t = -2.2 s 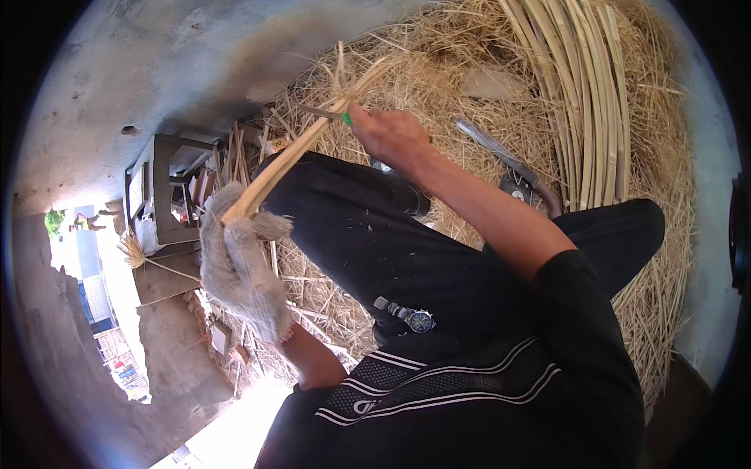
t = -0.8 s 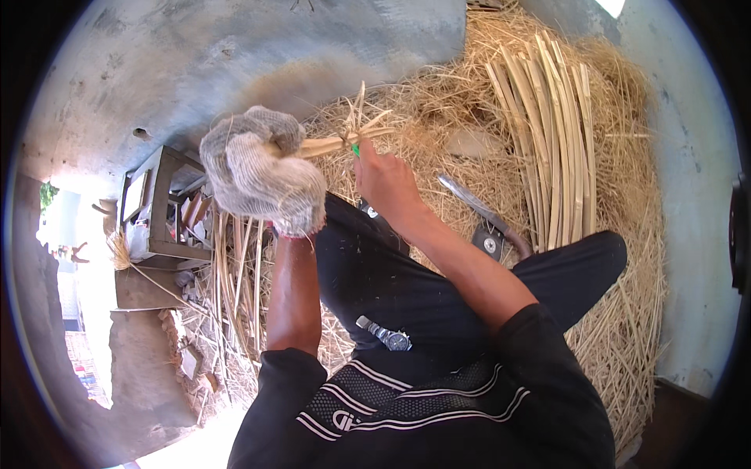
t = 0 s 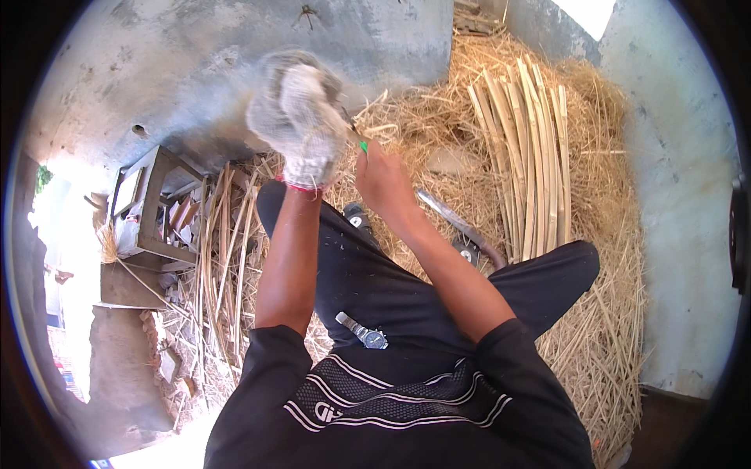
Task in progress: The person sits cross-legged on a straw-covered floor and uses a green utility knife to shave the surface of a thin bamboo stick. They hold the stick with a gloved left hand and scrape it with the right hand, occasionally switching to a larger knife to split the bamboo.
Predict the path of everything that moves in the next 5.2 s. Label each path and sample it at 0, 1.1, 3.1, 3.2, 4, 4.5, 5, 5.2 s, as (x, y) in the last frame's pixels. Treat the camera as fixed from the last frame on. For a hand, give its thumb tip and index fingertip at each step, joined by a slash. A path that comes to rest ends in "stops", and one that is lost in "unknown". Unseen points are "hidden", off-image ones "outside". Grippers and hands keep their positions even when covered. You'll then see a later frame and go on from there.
thin bamboo stick: (351, 132) (362, 123) (338, 157) (339, 157) (350, 150) (316, 131) (323, 98) (322, 90)
green utility knife: (364, 147) (400, 136) (369, 158) (366, 158) (381, 153) (391, 191) (403, 229) (403, 229)
left hand: (299, 72)/(306, 73) (239, 113)/(268, 92) (254, 184)/(262, 167) (255, 182)/(263, 166) (265, 168)/(274, 151) (231, 103)/(206, 92) (240, 44)/(253, 48) (254, 42)/(263, 42)
right hand: (362, 154)/(369, 154) (360, 170)/(364, 170) (340, 215)/(347, 206) (336, 216)/(343, 205) (371, 184)/(375, 178) (382, 212)/(388, 227) (485, 247)/(490, 242) (485, 255)/(489, 252)

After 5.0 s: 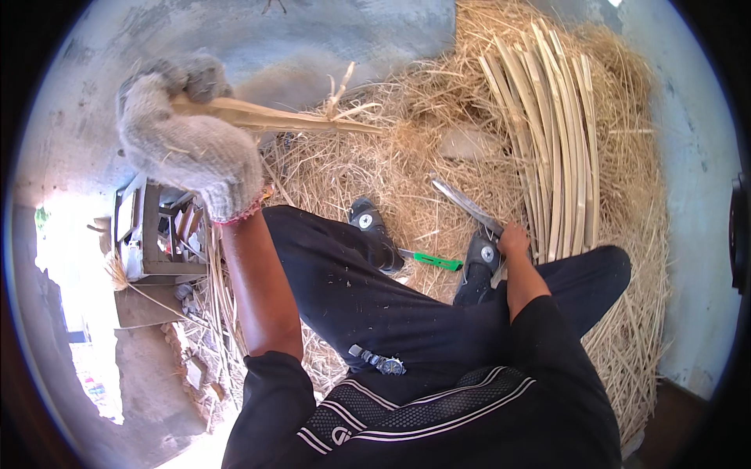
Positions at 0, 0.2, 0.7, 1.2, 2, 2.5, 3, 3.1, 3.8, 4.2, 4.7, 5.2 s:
thin bamboo stick: (287, 121) (280, 117) (294, 106) (288, 106) (305, 106) (300, 94) (311, 102) (298, 101) (302, 104) (302, 101) (312, 100) (322, 105)
large knife with wooden handle: (479, 215) (480, 218) (511, 157) (378, 175) (389, 141) (391, 152) (371, 155) (369, 159) (373, 156) (376, 154) (374, 153) (348, 155)
left hand: (153, 84)/(176, 80) (167, 77)/(185, 68) (167, 79)/(180, 58) (191, 14)/(234, 20) (176, 20)/(211, 29) (201, 11)/(225, 32) (181, 27)/(220, 35) (168, 38)/(200, 42) (175, 49)/(210, 49) (183, 38)/(217, 39) (188, 21)/(243, 31) (193, 40)/(228, 41)
right hand: (507, 237)/(512, 230) (507, 244)/(511, 240) (525, 195)/(536, 177) (398, 241)/(413, 217) (398, 207)/(408, 221) (418, 174)/(415, 211) (373, 197)/(395, 202) (371, 186)/(381, 209) (374, 189)/(391, 211) (377, 209)/(386, 210) (383, 205)/(396, 188) (363, 210)/(375, 192)

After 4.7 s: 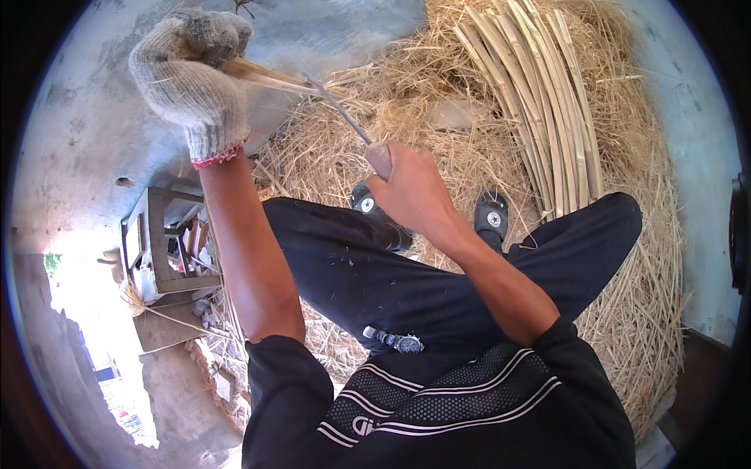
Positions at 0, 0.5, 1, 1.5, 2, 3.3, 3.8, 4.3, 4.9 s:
thin bamboo stick: (282, 82) (295, 87) (281, 95) (273, 108) (266, 104) (260, 113) (271, 105) (277, 99) (264, 108)
large knife with wooden handle: (356, 127) (329, 129) (371, 135) (346, 133) (321, 146) (320, 134) (335, 128) (347, 127) (364, 139)
left hand: (153, 35)/(206, 34) (163, 52)/(195, 46) (160, 61)/(195, 52) (123, 101)/(168, 91) (114, 110)/(169, 84) (127, 106)/(158, 118) (136, 95)/(171, 100) (121, 94)/(174, 83) (109, 98)/(140, 93)
right hand: (376, 178)/(387, 160) (354, 185)/(365, 165) (375, 180)/(377, 179) (371, 176)/(377, 165) (358, 194)/(365, 176) (345, 176)/(349, 162) (352, 172)/(358, 159) (350, 176)/(355, 163) (377, 172)/(376, 171)

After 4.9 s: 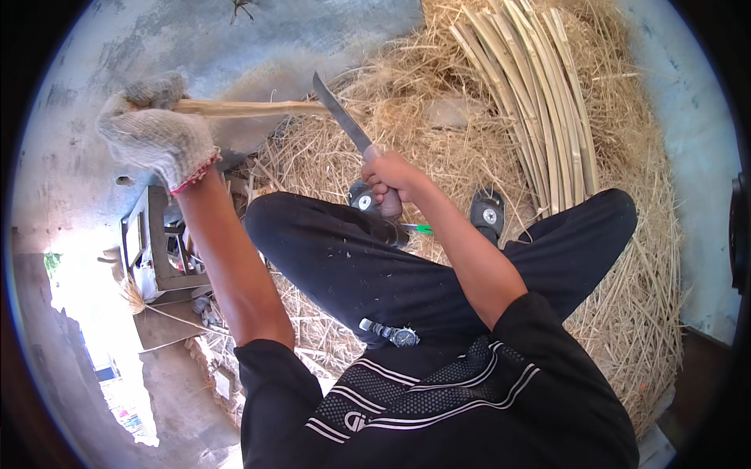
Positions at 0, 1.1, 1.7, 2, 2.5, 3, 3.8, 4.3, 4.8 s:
thin bamboo stick: (264, 109) (258, 117) (253, 123) (247, 122) (258, 121) (222, 146) (268, 149) (247, 164) (279, 210)
green utility knife: (425, 230) (425, 230) (425, 230) (425, 230) (425, 230) (419, 242) (417, 251) (173, 270) (295, 245)
large knife with wooden handle: (358, 137) (363, 156) (420, 157) (375, 136) (429, 147) (436, 161) stops
left hand: (116, 98)/(146, 94) (97, 96)/(113, 98) (110, 104)/(120, 123) (106, 107)/(117, 125) (106, 111)/(113, 136) (100, 124)/(125, 147) (211, 159)/(204, 153) (192, 194)/(164, 177) (217, 263)/(183, 255)
right hand: (373, 171)/(372, 170) (395, 187)/(399, 183) (437, 185)/(440, 188) (412, 173)/(421, 175) (444, 186)/(453, 176) (442, 234)/(444, 227) (427, 241)/(434, 236) (389, 185)/(400, 174) (303, 261)/(319, 251)

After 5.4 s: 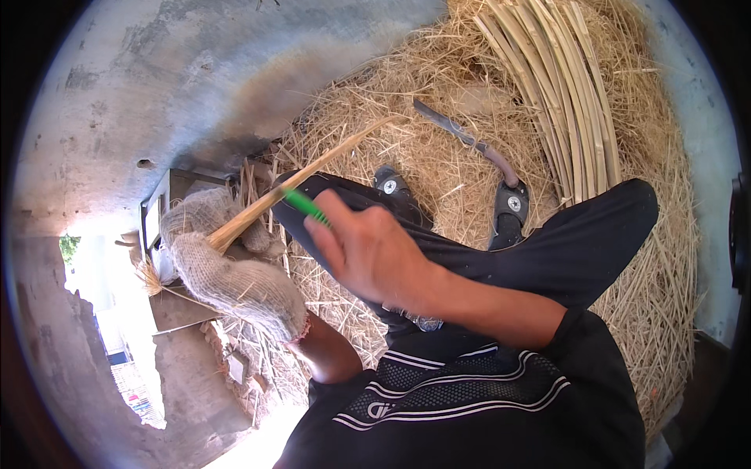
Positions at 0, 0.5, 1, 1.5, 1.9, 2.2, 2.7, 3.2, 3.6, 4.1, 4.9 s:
thin bamboo stick: (299, 178) (302, 185) (312, 193) (305, 190) (310, 184) (304, 182) (299, 190) (296, 197) (293, 202) (292, 194) (296, 186)
green utility knife: (307, 206) (366, 160) (350, 207) (427, 167) (345, 186) (339, 176) (364, 179) (322, 251) (309, 250) (334, 213) (312, 217)
left hand: (177, 252)/(197, 224) (181, 258)/(207, 233) (227, 271)/(200, 241) (200, 262)/(197, 229) (186, 265)/(211, 230) (181, 268)/(203, 237) (187, 278)/(210, 247) (208, 279)/(211, 239) (218, 285)/(218, 251) (214, 275)/(216, 231) (201, 250)/(217, 223)
right hand: (327, 216)/(341, 207) (370, 168)/(381, 165) (361, 212)/(365, 202) (420, 171)/(427, 163) (357, 203)/(364, 187) (359, 190)/(365, 181) (385, 206)/(385, 184) (345, 280)/(351, 257) (338, 281)/(343, 265) (341, 247)/(355, 237) (337, 225)/(353, 219)

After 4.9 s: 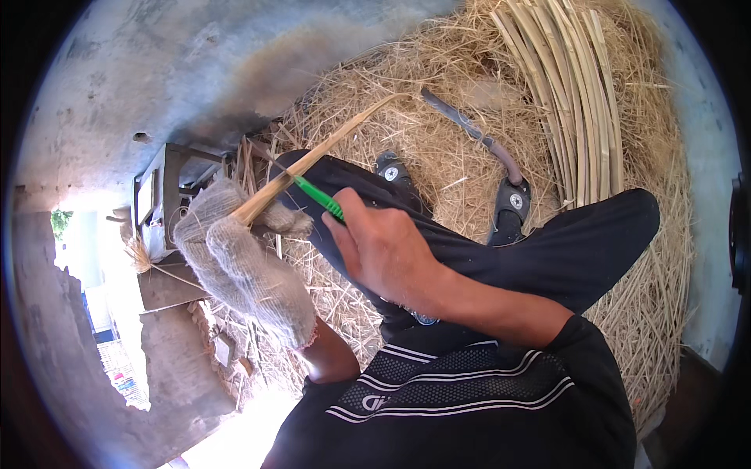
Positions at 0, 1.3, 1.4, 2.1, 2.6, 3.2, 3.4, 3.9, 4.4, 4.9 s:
thin bamboo stick: (307, 161) (317, 161) (317, 162) (321, 161) (331, 152) (306, 154) (304, 151) (305, 157) (319, 148) (333, 137)
green utility knife: (319, 197) (379, 157) (360, 173) (326, 197) (356, 167) (337, 172) (347, 163) (311, 184) (372, 142) (370, 131)
left hand: (197, 225)/(215, 196) (226, 237)/(234, 191) (227, 236)/(236, 190) (233, 251)/(249, 200) (234, 248)/(241, 199) (205, 240)/(227, 197) (199, 233)/(223, 188) (191, 224)/(219, 184) (200, 221)/(229, 181) (210, 226)/(238, 187)
right hand: (342, 207)/(360, 202) (385, 181)/(391, 165) (373, 195)/(380, 176) (354, 207)/(371, 201) (357, 197)/(374, 193) (344, 198)/(361, 195) (349, 189)/(366, 186) (332, 193)/(346, 187) (382, 150)/(394, 146) (385, 154)/(383, 134)

